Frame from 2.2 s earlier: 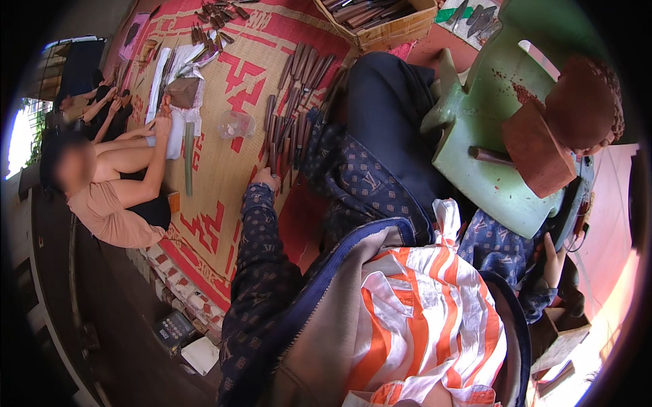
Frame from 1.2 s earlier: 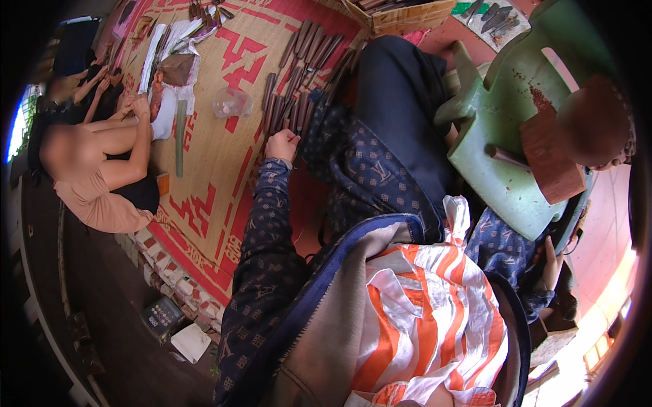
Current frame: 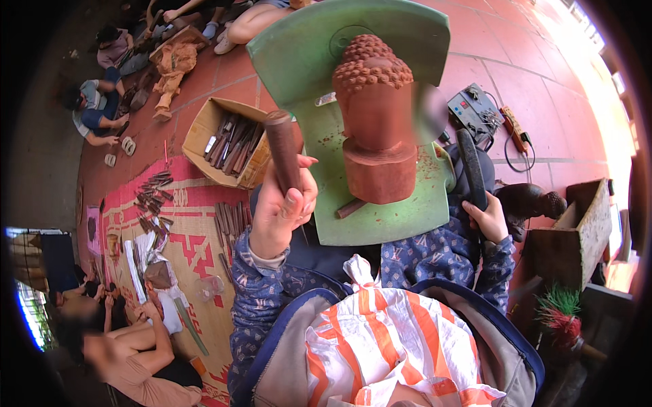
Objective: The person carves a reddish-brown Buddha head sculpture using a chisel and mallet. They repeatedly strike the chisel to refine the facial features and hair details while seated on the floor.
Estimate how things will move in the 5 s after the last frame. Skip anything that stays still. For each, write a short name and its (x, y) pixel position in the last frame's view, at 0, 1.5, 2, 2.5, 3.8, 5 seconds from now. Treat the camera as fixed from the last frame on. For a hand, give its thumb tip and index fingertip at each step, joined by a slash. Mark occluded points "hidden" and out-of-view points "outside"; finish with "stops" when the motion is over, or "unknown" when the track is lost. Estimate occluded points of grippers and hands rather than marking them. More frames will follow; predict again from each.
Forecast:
dark curved wooden mallet: (472, 171) (506, 278) (505, 280) hidden (518, 292) (519, 288)
flat chisel with thick wooden handle: (288, 173) (450, 205) (449, 204) (448, 204) (444, 205) (456, 200)
left hand: (303, 200)/(305, 158) (487, 252)/(445, 208) (486, 251)/(441, 206) (486, 251)/(442, 206) (482, 250)/(439, 209) (497, 239)/(446, 198)
right hand: (465, 203)/(469, 203) (496, 218)/(508, 228) (495, 219)/(507, 229) unknown

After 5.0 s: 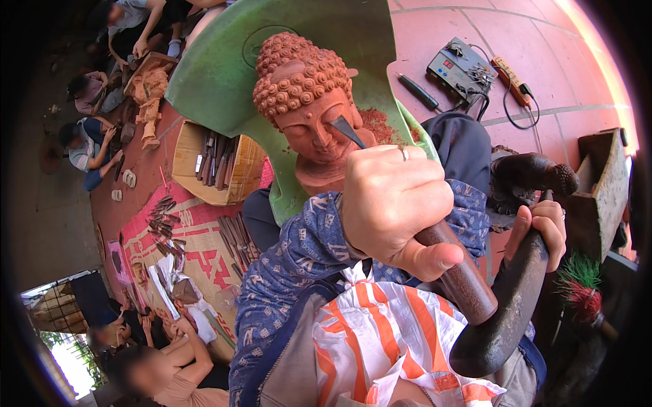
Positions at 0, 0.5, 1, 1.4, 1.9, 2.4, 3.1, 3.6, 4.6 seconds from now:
dark curved wooden mallet: (514, 295) (519, 299) (508, 292) (502, 295) (502, 294) (496, 291) (512, 306) (506, 302) (494, 300)
flat chisel with thick wooden handle: (418, 220) (410, 222) (409, 219) (404, 230) (401, 224) (402, 220) (393, 227) (390, 229) (387, 232)
left hand: (466, 271)/(409, 213) (456, 272)/(406, 216) (452, 272)/(404, 218) (443, 294)/(404, 235) (438, 287)/(405, 223) (440, 278)/(401, 224) (431, 286)/(398, 225) (423, 285)/(390, 226) (417, 276)/(392, 229)
right hand: (522, 205)/(537, 221) (524, 212)/(544, 226) (516, 213)/(537, 226) (507, 213)/(527, 228) (506, 213)/(526, 227) (508, 217)/(528, 233) (524, 223)/(543, 240) (522, 215)/(542, 234) (505, 217)/(524, 237)

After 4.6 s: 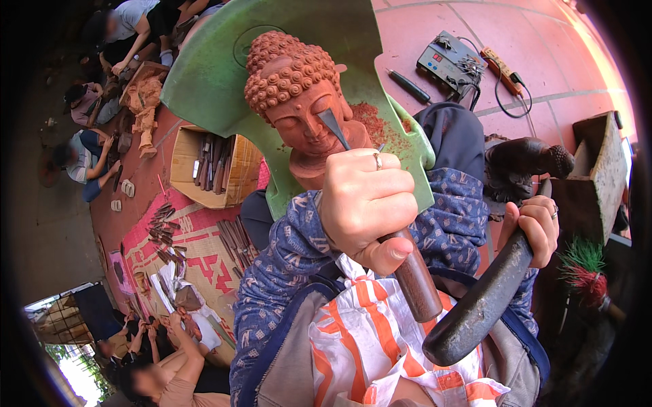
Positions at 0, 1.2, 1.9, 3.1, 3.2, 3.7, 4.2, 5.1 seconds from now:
dark curved wooden mallet: (497, 283) (502, 315) (488, 317) (479, 277) (479, 277) (490, 281) (488, 261) (502, 263)
flat chisel with thick wooden handle: (380, 216) (362, 216) (361, 243) (394, 201) (394, 202) (396, 198) (410, 191) (419, 189)
left hand: (413, 256)/(386, 214) (376, 253)/(368, 215) (367, 286)/(366, 237) (432, 238)/(396, 199) (432, 239)/(395, 198) (438, 234)/(394, 197) (447, 204)/(407, 180) (471, 223)/(420, 185)
right hand: (502, 198)/(522, 216) (522, 214)/(540, 242) (519, 218)/(537, 251) (479, 201)/(497, 213) (479, 202)/(498, 214) (481, 200)/(500, 216) (482, 185)/(500, 199) (483, 183)/(503, 194)

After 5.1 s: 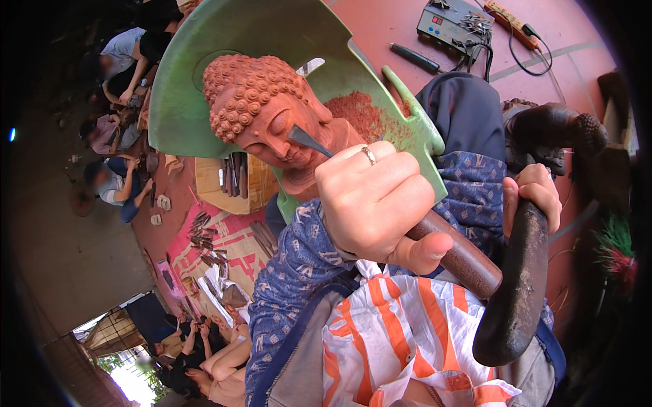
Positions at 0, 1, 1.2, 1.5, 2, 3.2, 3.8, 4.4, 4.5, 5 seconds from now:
dark curved wooden mallet: (519, 273) (532, 266) (550, 264) (541, 227) (534, 270) (498, 291) (510, 303) (496, 268) (503, 280) (484, 297)
flat chisel with thick wooden handle: (394, 209) (395, 198) (399, 194) (402, 179) (399, 225) (373, 231) (365, 222) (364, 217) (369, 251) (368, 245)
left hand: (453, 255)/(405, 196) (455, 222)/(390, 186) (458, 204)/(392, 179) (466, 172)/(399, 165) (468, 255)/(403, 220) (422, 251)/(380, 214) (404, 250)/(378, 212) (395, 243)/(375, 213) (401, 286)/(375, 245) (398, 281)/(381, 234)
right hand: (497, 173)/(522, 187) (495, 171)/(520, 183) (497, 170)/(522, 180) (508, 157)/(526, 169) (503, 179)/(524, 193) (486, 200)/(512, 213) (500, 208)/(528, 223) (503, 187)/(522, 211) (505, 192)/(525, 214) (484, 209)/(509, 221)

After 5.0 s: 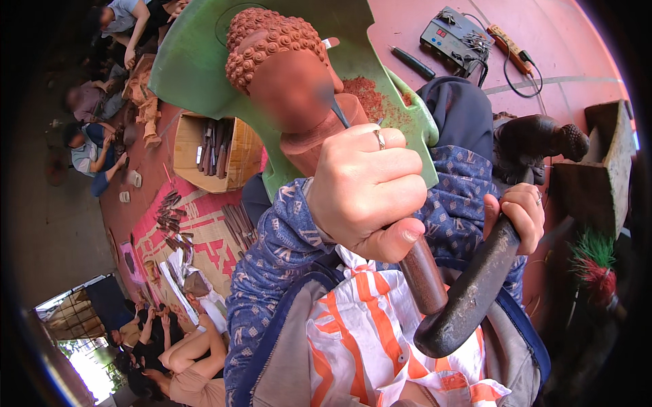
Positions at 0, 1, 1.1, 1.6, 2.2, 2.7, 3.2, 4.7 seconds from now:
dark curved wooden mallet: (480, 276) (475, 283) (479, 289) (488, 288) (506, 312) (407, 285) (407, 278) (463, 289)
flat chisel with thick wooden handle: (383, 201) (361, 191) (357, 193) (352, 193) (332, 272) (316, 278) (262, 253) hidden
slim chisel with metal ferrule: hidden hidden hidden hidden hidden (299, 219) hidden (314, 232)
left hand: (420, 234)/(392, 196) (394, 222)/(374, 188) (390, 226)/(357, 192) (369, 217)/(360, 188) (323, 288)/(348, 260) (224, 256)/(331, 295) (192, 249)/(243, 235) (324, 325)/(340, 269)
right hand: (480, 191)/(502, 204) (467, 203)/(494, 208) (470, 208)/(498, 215) (510, 192)/(528, 216) (503, 215)/(528, 229) (399, 243)/(412, 234) (391, 233)/(405, 229) (472, 221)/(503, 226)

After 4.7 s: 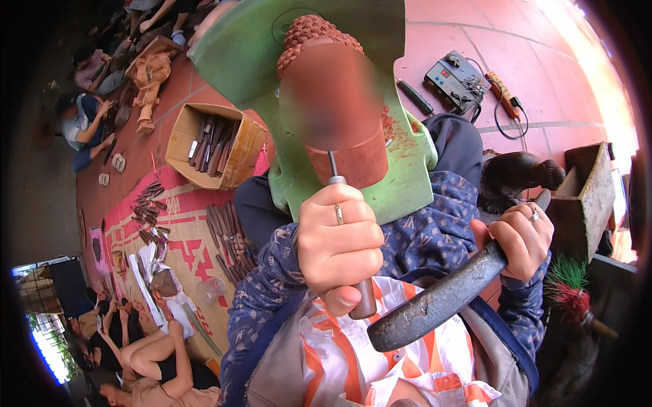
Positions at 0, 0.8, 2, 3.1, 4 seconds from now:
dark curved wooden mallet: (464, 283) (452, 283) (452, 281) (471, 311) (471, 304)
slim chisel with metal ferrule: (345, 219) (339, 211) (341, 209) (327, 205) (322, 220)
left hand: (363, 299)/(364, 257) (351, 288)/(352, 251) (355, 285)/(355, 249) (326, 273)/(347, 238) (332, 309)/(349, 262)
right hand: (470, 226)/(497, 228) (459, 227)/(487, 229) (458, 227)/(488, 230) (509, 221)/(519, 249) (501, 214)/(514, 237)

